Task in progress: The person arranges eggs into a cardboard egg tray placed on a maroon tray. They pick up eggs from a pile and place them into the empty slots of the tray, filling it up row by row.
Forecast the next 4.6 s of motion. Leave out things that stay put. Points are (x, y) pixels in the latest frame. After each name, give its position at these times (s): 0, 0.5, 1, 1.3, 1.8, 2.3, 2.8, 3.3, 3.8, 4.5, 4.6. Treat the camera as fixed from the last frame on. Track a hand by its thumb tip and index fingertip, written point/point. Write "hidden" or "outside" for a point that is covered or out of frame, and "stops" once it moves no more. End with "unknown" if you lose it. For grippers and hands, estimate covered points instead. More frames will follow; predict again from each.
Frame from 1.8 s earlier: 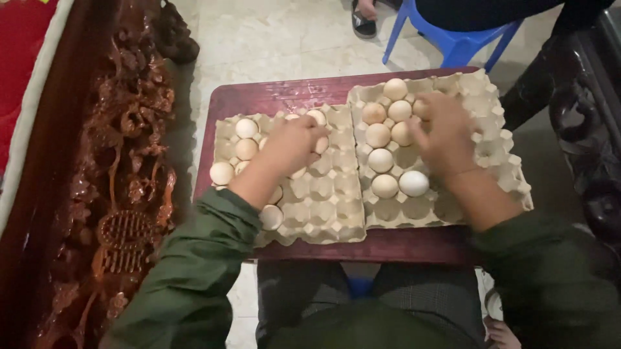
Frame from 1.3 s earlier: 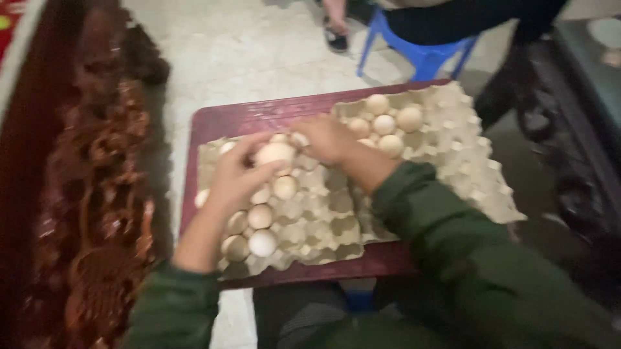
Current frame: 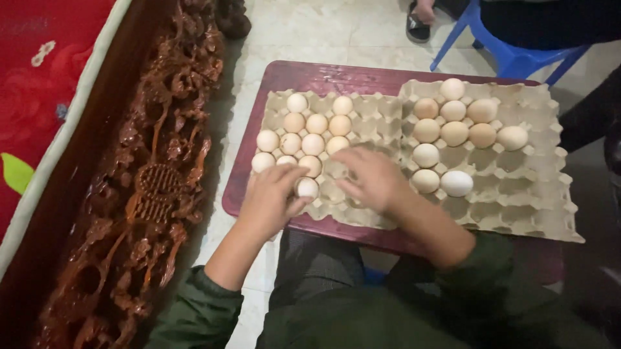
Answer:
cream egg: (312, 144) (312, 144) (312, 144) (312, 144) (312, 144) (312, 144) (312, 144) (317, 139) (322, 132) hidden hidden
beige egg: (338, 146) (338, 146) (338, 146) (338, 146) (338, 146) (338, 146) (338, 146) (332, 144) (385, 118) (541, 107) (533, 116)
tan egg: (310, 166) (344, 158) (386, 148) (416, 142) (514, 163) stops
pale egg: (308, 187) (300, 191) hidden hidden hidden (486, 159) stops
cream egg: (279, 185) (279, 185) (279, 185) (285, 186) (332, 175) (381, 168) (421, 162) (454, 157) stops
left hand: (308, 203)/(309, 170) (304, 206)/(304, 177) (282, 195)/(264, 189) (299, 197)/(268, 191) (336, 184)/(335, 185) (491, 172)/(481, 152) (484, 164)/(487, 136) (318, 160)/(331, 136) (330, 148)/(329, 118) (520, 116)/(539, 94) (510, 99)/(500, 103)
right hand: (335, 185)/(330, 160) (311, 174)/(295, 160) (301, 175)/(298, 163) (405, 166)/(417, 121) (514, 167)/(520, 151) (551, 154)/(563, 145) (542, 155)/(551, 145) (336, 151)/(332, 132) (379, 131)/(388, 99) (533, 110)/(554, 104) (547, 102)/(565, 78)

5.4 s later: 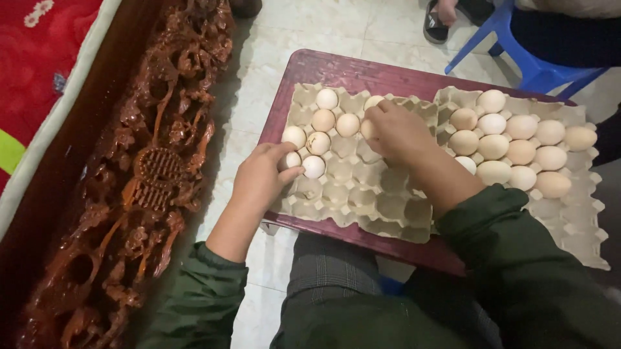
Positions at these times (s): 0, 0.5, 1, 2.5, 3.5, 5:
cream egg: (374, 103) (374, 103) (374, 103) (374, 103) (374, 106) (415, 140)
tan egg: (323, 120) (323, 120) (323, 120) (323, 120) (328, 100) (276, 158)
tan egg: (347, 124) (347, 124) (347, 124) (347, 124) hidden (390, 126)
tan egg: (369, 128) (378, 162) hidden (611, 209) (593, 220) (593, 220)
cream egg: (294, 137) (294, 137) (299, 139) hidden (559, 213) (559, 213)
dirt-stained egg: (317, 142) (317, 142) (317, 142) (317, 142) (317, 142) (279, 189)
cream egg: (291, 160) (255, 150) hidden hidden hidden (530, 207)
pale egg: (312, 167) (312, 167) hidden (600, 191) (590, 192) (590, 192)
left hand: (300, 171)/(295, 148) (241, 144)/(250, 133) (304, 155)/(308, 128) (585, 221)/outside (346, 114)/(342, 75) (267, 158)/(300, 151)
right hand: (372, 140)/(368, 121) (364, 148)/(358, 127) (313, 162)/(313, 158) outside (382, 111)/(370, 93) (391, 144)/(399, 109)

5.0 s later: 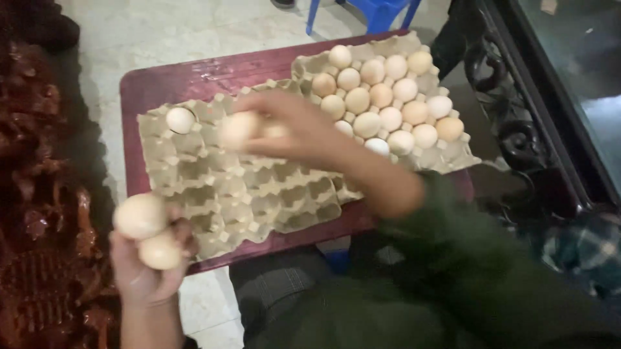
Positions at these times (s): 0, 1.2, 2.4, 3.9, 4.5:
off-white egg: (180, 120) (180, 120) (189, 115) (390, 45) (390, 45)
cream egg: (275, 131) hidden (407, 170) stops
tan egg: (141, 216) hidden (285, 165) stops
tan egg: (239, 131) hidden (436, 161) stops
dirt-stained egg: (160, 249) (388, 174) stops
left hand: (111, 235)/(155, 202) (384, 185)/(399, 167) (201, 121)/(198, 103) (312, 39)/(309, 16) (121, 159)/(133, 192)
right hand: (239, 157)/(230, 115) (407, 163)/(406, 151) (492, 113)/(487, 112) (486, 123)/(477, 123) (473, 99)/(448, 112)

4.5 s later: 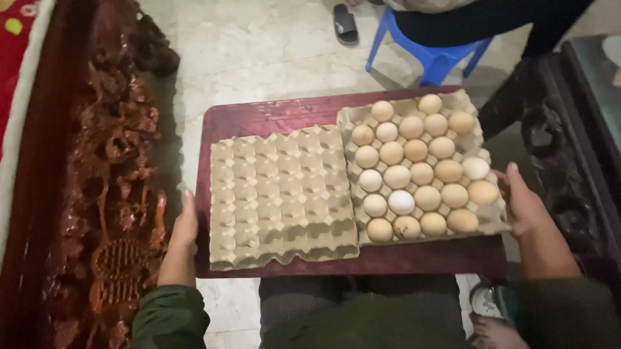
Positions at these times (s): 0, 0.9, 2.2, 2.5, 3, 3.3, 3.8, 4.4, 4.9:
cream egg: (382, 111) (382, 111) (382, 111) (382, 111) (382, 111) (382, 111) (382, 111) (378, 109) (361, 108)
pinkish speckled egg: (362, 135) (362, 135) (362, 135) (362, 135) (362, 135) (362, 135) (362, 135) (341, 128) (322, 122)
off-white egg: (370, 180) (370, 180) (370, 180) (370, 180) (370, 180) (345, 174) (306, 164) stops
cream egg: (375, 205) (375, 205) hidden (311, 183) stops
white egg: (401, 202) (401, 202) (399, 204) (348, 186) (342, 185) (339, 185) (333, 184) stops
cream egg: (396, 176) (396, 176) (396, 176) (393, 177) (389, 177) (391, 179) (329, 161) stops
left hand: (188, 190)/(194, 210) (388, 232)/(389, 230) (378, 210)/(383, 203) (319, 195)/(311, 169) (369, 196)/(370, 172) (371, 182)/(374, 173) (309, 175)/(305, 152) (360, 131)/(366, 125) (333, 129)/(332, 113)
right hand: (511, 166)/(486, 173) (410, 239)/(400, 221) (403, 220)/(396, 191) (344, 206)/(347, 174) (393, 194)/(387, 166) (394, 193)/(388, 167) (334, 174)/(330, 149) (368, 117)/(367, 99) (354, 114)/(352, 93)

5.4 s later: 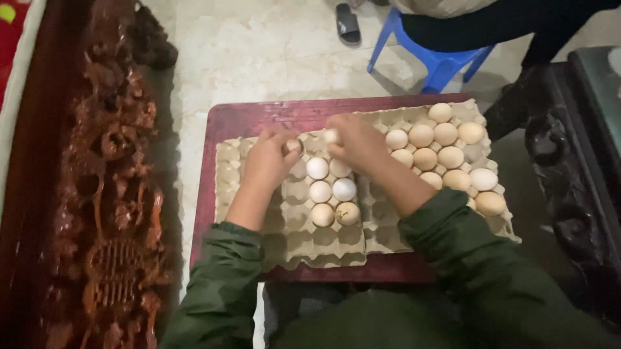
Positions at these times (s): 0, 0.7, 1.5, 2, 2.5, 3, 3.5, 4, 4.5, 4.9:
cream egg: (331, 137) (316, 145) stops
pale egg: (396, 140) (409, 136) hidden hidden hidden (256, 166) (275, 169) stops
peach egg: (420, 136) (420, 136) (420, 136) (433, 125) (269, 142) (266, 150) stops
peach egg: (380, 161) (380, 161) (380, 161) (380, 161) (380, 161) (380, 161) (380, 161) (390, 159) (401, 157) hidden
cream egg: (402, 158) (402, 158) (402, 158) (402, 158) (402, 158) (402, 158) (402, 158) (399, 161) (502, 142) (498, 145)
off-white egg: (440, 112) (442, 107) hidden hidden hidden hidden hidden (296, 192) stops
beige egg: (471, 133) (471, 133) (471, 133) (480, 123) (335, 160) (293, 170) stops
left hand: (300, 152)/(296, 138) (415, 146)/(417, 132) (431, 130)/(429, 118) (437, 136)/(422, 133) (275, 154)/(269, 141) (245, 143)/(247, 139) (282, 173)/(276, 160) (383, 168)/(390, 156) (431, 158)/(424, 152) (430, 157)/(439, 157)
right hand: (330, 148)/(325, 128) (434, 105)/(444, 102) (489, 137)/(487, 111) (475, 141)/(475, 111) (329, 181)/(328, 152) (280, 170)/(279, 156) (289, 197)/(287, 192) (403, 171)/(395, 150) (501, 117)/(502, 124) (443, 141)/(442, 124)

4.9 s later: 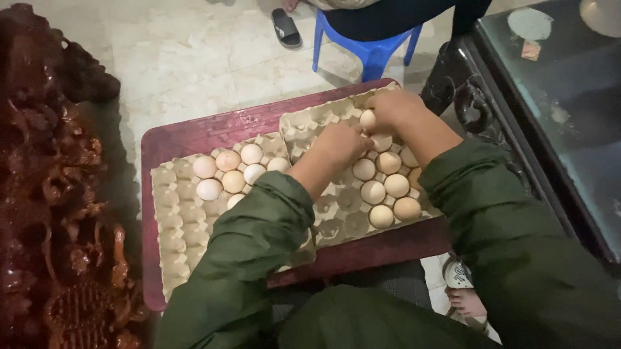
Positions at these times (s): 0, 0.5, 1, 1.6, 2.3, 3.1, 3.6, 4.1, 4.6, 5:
peach egg: hidden hidden hidden (166, 238) (178, 241) (191, 244) stops
cream egg: (405, 125) (401, 129) hidden hidden (218, 237) stops
tan egg: (347, 141) (330, 134) (197, 222) (205, 218) (212, 214) stops
cream egg: (381, 141) (381, 141) (381, 141) (381, 141) (377, 139) (448, 155) (456, 166) (463, 175) (428, 183) hidden
cream egg: (369, 119) (383, 102) (237, 230) stops
pale egg: (413, 156) (413, 156) (413, 156) (413, 156) (413, 156) (413, 156) (409, 157) (458, 145) (416, 151) (230, 177)
tan egg: (388, 162) (388, 162) (388, 162) (388, 162) (388, 162) (388, 162) (388, 162) (368, 160) (340, 158) (171, 195)
pale egg: (364, 169) (364, 169) (364, 169) (364, 169) (364, 169) (370, 170) (356, 168) (338, 165) (318, 161) hidden
left hand: (358, 147)/(367, 144) (329, 150)/(328, 113) (195, 242)/(190, 215) (162, 241)/(137, 216) (212, 231)/(199, 209) (377, 176)/(376, 164) (374, 145)/(378, 145) (396, 163)/(389, 167) (339, 170)/(346, 143) (175, 207)/(173, 185)
right hand: (366, 129)/(364, 113) (371, 117)/(366, 100) (235, 246)/(223, 225) (183, 246)/(172, 239) (365, 145)/(375, 131) (446, 134)/(440, 133) (411, 167)/(407, 151) (471, 147)/(453, 140) (421, 155)/(403, 153) (219, 202)/(206, 173)

